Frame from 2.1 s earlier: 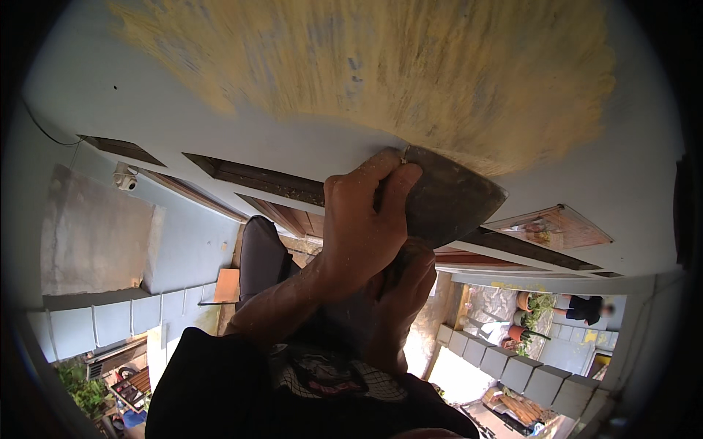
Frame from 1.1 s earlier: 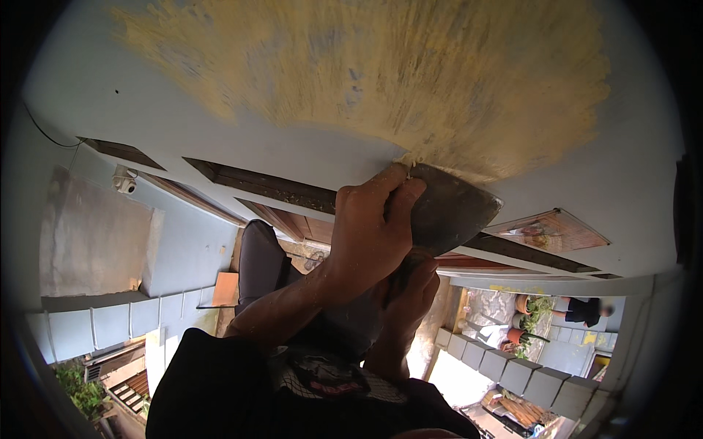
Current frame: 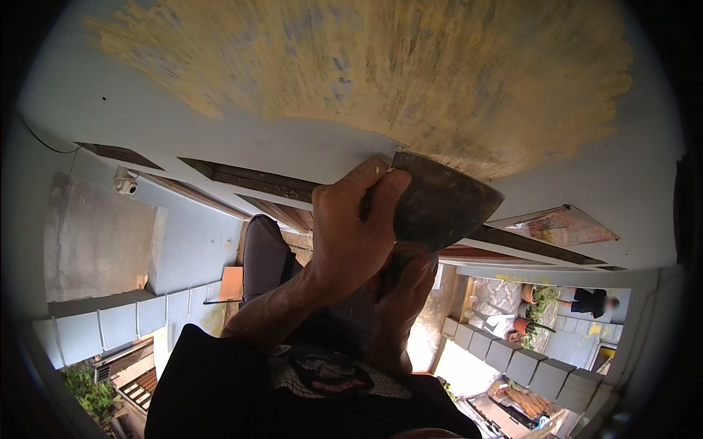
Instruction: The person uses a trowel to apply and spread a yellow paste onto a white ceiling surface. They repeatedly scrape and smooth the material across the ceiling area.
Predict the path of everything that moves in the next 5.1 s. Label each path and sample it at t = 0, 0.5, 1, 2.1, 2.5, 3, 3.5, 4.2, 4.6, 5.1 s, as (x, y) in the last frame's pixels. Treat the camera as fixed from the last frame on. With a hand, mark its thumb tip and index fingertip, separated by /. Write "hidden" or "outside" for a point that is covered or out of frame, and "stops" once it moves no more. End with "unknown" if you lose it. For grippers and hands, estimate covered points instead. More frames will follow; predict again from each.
wide metal putty knife: (436, 211) (438, 203) (437, 208) (433, 210) (441, 199) (409, 215) (380, 230) (448, 243) (469, 234) (456, 228)
left hand: (397, 173)/(385, 201) (394, 168)/(383, 196) (398, 172)/(393, 197) (394, 171)/(385, 199) (404, 166)/(390, 196) (374, 179)/(365, 203) (350, 191)/(353, 214) (431, 215)/(427, 224) (456, 203)/(447, 215) (439, 199)/(427, 218)
right hand: (412, 252)/(386, 248) (413, 251)/(380, 250) (427, 254)/(390, 250) (412, 249)/(383, 251) (412, 246)/(388, 253) (398, 251)/(363, 259) (383, 271)/(354, 273) (410, 278)/(417, 265) (454, 272)/(434, 255) (448, 264)/(412, 259)

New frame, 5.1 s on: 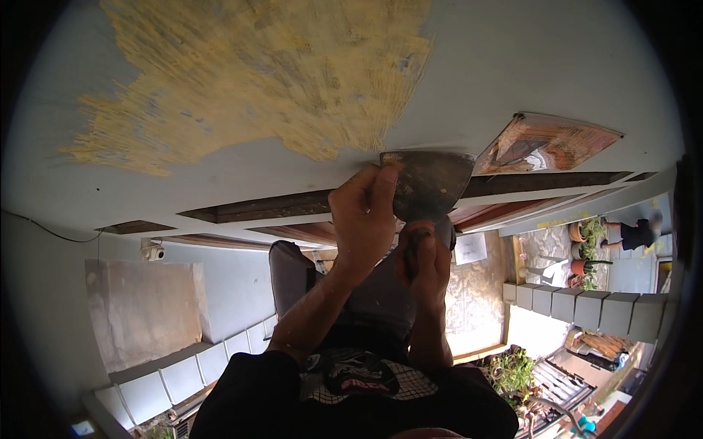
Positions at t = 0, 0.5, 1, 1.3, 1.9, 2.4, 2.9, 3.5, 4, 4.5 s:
right hand: (432, 232)/(400, 238) (430, 236)/(400, 239) (423, 241)/(407, 241) (425, 240)/(405, 244) (427, 238)/(404, 239) (425, 236)/(403, 240) (428, 237)/(403, 241) (424, 235)/(404, 237) (405, 249)/(404, 239) (406, 248)/(406, 241)

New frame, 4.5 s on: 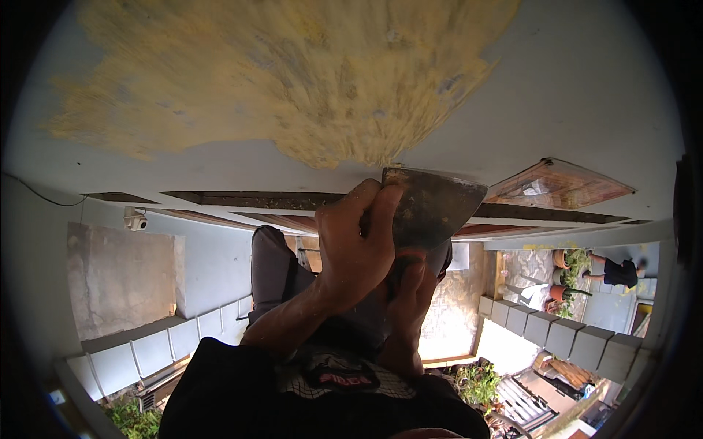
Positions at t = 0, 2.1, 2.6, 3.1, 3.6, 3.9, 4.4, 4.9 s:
wide metal putty knife: (426, 214) (452, 207) (464, 184) (384, 203) (298, 218) (307, 214) (310, 207) (379, 194)
left hand: (393, 184)/(384, 214) (409, 178)/(393, 213) (415, 162)/(412, 184) (333, 176)/(328, 209) (249, 205)/(260, 233) (258, 208)/(269, 230) (270, 204)/(282, 220) (335, 173)/(339, 191)
right hand: (393, 263)/(394, 254) (417, 259)/(403, 258) (439, 245)/(405, 246) (380, 246)/(358, 245) (315, 257)/(299, 267) (321, 254)/(300, 260) (316, 263)/(311, 245) (360, 251)/(358, 219)

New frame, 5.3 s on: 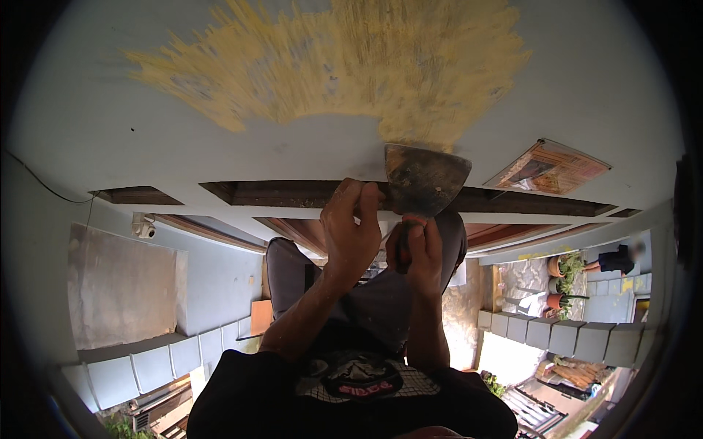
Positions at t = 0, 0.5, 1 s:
left hand: (368, 185)/(374, 192) (387, 165)/(391, 180) (387, 160)/(391, 180)

